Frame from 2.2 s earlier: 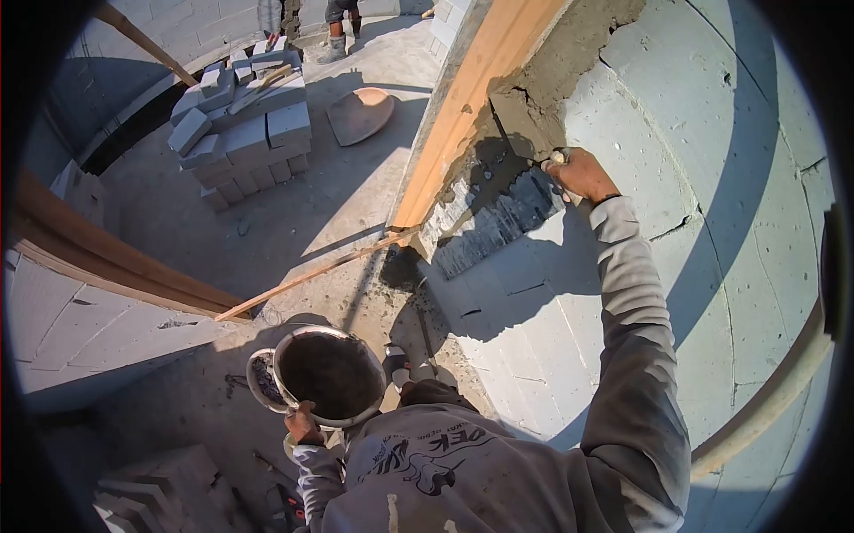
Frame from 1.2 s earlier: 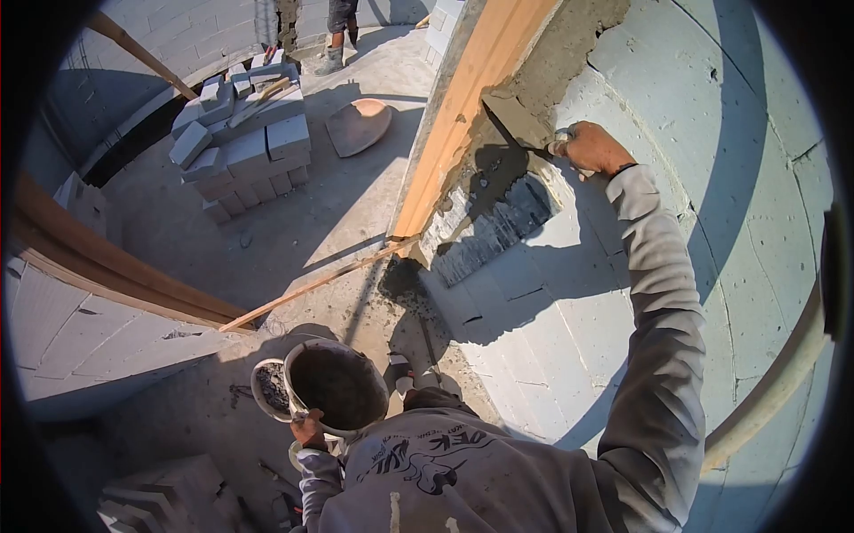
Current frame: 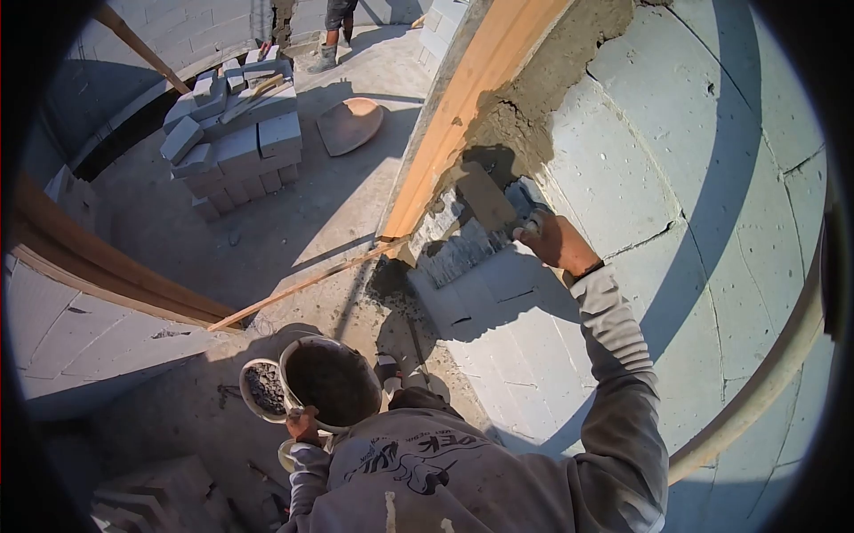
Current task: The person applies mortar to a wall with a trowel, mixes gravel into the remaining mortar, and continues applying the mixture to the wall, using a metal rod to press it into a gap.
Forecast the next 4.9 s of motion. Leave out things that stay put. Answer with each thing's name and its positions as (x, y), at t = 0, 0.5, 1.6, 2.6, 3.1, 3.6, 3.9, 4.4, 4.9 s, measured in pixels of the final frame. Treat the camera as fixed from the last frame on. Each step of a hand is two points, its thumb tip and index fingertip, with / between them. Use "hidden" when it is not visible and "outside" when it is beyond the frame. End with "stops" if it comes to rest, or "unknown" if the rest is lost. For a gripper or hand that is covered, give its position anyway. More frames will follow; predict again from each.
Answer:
rectangular plastering trowel: (495, 204) (522, 142) (527, 158) (474, 183) (368, 322) (334, 365) (355, 363) (419, 351) (527, 165)
white mortar bucket: (331, 384) (330, 386) (334, 385) (332, 379) (341, 371) (335, 371) (335, 373) (334, 375) (342, 368)
left hand: (312, 409)/(309, 413) (311, 411)/(308, 414) (319, 415)/(317, 413) (315, 407)/(313, 410) (311, 390)/(309, 385) (310, 393)/(307, 385) (301, 392)/(303, 391) (304, 398)/(303, 395) (316, 399)/(312, 395)
right hand: (520, 231)/(535, 227) (543, 159)/(553, 174) (539, 167)/(539, 181) (492, 218)/(501, 206) (385, 338)/(386, 332) (364, 376)/(362, 360) (390, 373)/(387, 351) (471, 365)/(471, 334) (546, 176)/(552, 191)

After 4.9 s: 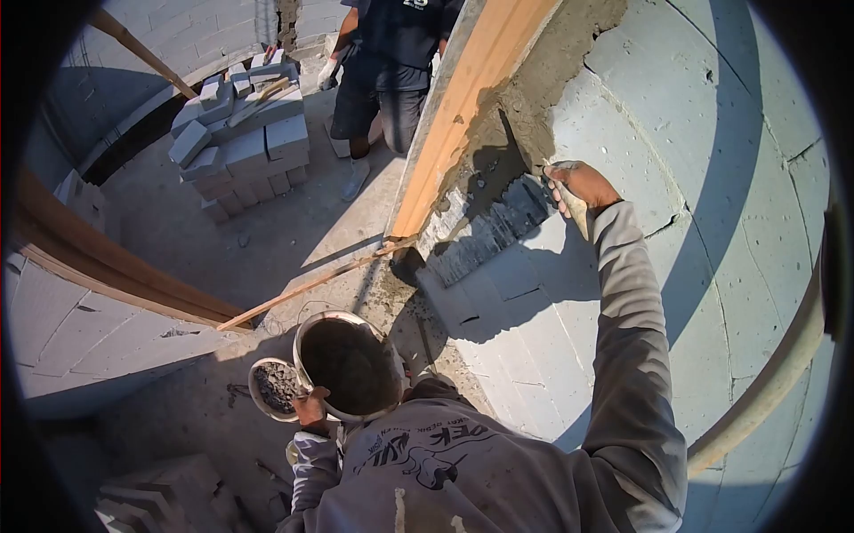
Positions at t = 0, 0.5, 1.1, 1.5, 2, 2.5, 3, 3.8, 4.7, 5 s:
rectangular plastering trowel: (528, 160) (518, 148) (532, 120) (422, 258) (516, 186) (509, 162) (523, 134) (524, 136) (531, 119) (546, 111)
white mortar bucket: (348, 365) (354, 372) (345, 364) (345, 364) (339, 374) (356, 341) (345, 288) (325, 277) (314, 288) (321, 286)
left hand: (322, 396)/(318, 392) (330, 401)/(329, 397) (322, 394)/(321, 389) (321, 397)/(319, 392) (319, 402)/(319, 399) (330, 357)/(326, 361) (319, 306)/(315, 314) (300, 290)/(297, 292) (288, 307)/(285, 311) (296, 302)/(293, 307)
right hand: (547, 170)/(554, 185) (540, 164)/(552, 172) (556, 158)/(579, 151) (481, 272)/(487, 259) (538, 220)/(549, 234) (515, 207)/(526, 200) (517, 181)/(535, 178) (523, 168)/(542, 183) (522, 159)/(546, 162) (534, 154)/(558, 156)

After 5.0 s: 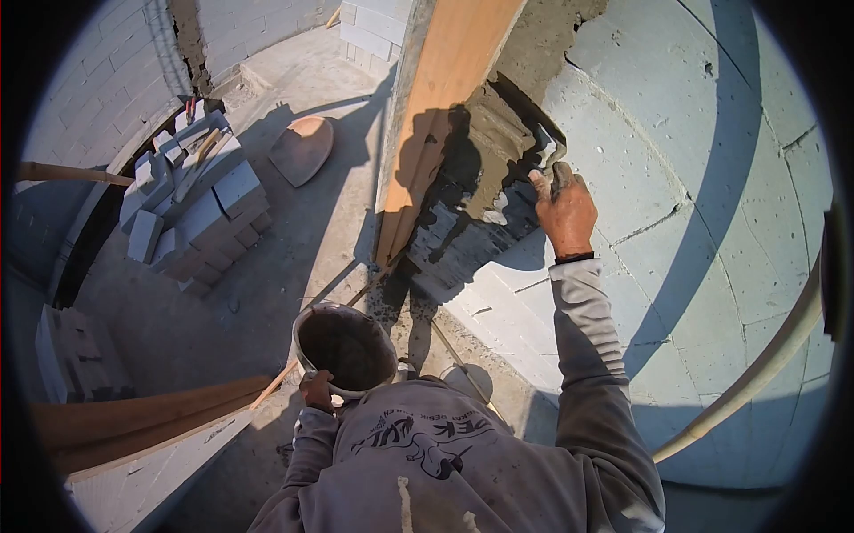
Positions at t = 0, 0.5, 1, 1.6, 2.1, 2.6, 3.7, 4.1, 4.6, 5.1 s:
rectangular plastering trowel: (536, 123) (506, 157) (511, 145) (538, 139) (544, 160) (495, 114) (519, 144) (533, 145) (517, 144) (530, 150)
white mortar bucket: (344, 349) (371, 343) (369, 341) (374, 349) (378, 344) (355, 341) (362, 346) (375, 345) (366, 345) (384, 342)
left hand: (328, 375)/(326, 379) (350, 365)/(346, 372) (351, 365)/(349, 369) (353, 370)/(350, 376) (358, 364)/(355, 369) (339, 362)/(337, 370) (342, 368)/(339, 374) (354, 365)/(350, 371) (349, 367)/(348, 373) (362, 363)/(358, 368)
right hand: (535, 177)/(558, 170) (516, 201)/(537, 191) (510, 174)/(528, 181) (529, 187)/(548, 183) (576, 204)/(587, 182) (533, 148)/(544, 135) (525, 177)/(543, 185) (542, 189)/(556, 188) (522, 174)/(539, 186) (530, 188)/(545, 196)

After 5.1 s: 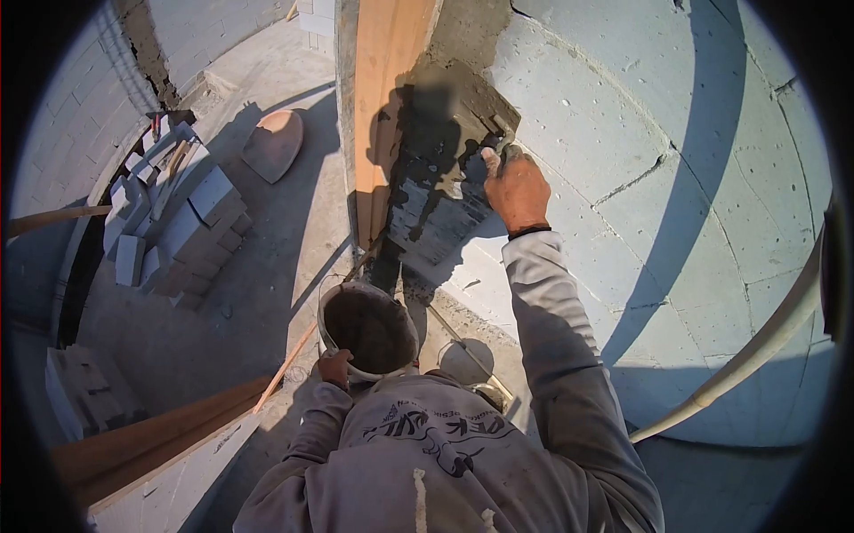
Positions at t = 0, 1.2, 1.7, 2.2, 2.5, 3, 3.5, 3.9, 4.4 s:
rectangular plastering trowel: (486, 112) (453, 125) (468, 106) (472, 106) (479, 93) (476, 100) (515, 25) (469, 112) (470, 104)
white mortar bucket: (367, 330) (353, 337) (338, 340) (343, 337) (350, 337) (345, 344) stops
left hand: (347, 354)/(345, 359) (338, 362)/(338, 369) (329, 368)/(330, 373) (330, 364)/(331, 371) (335, 365)/(336, 372) (335, 372)/(336, 379) stops
right hand: (489, 153)/(509, 159) (473, 165)/(495, 164) (478, 145)/(501, 155) (477, 138)/(499, 146) (490, 119)/(512, 133) (492, 132)/(512, 140) (517, 77)/(536, 98) (483, 147)/(507, 155) (481, 136)/(501, 141)

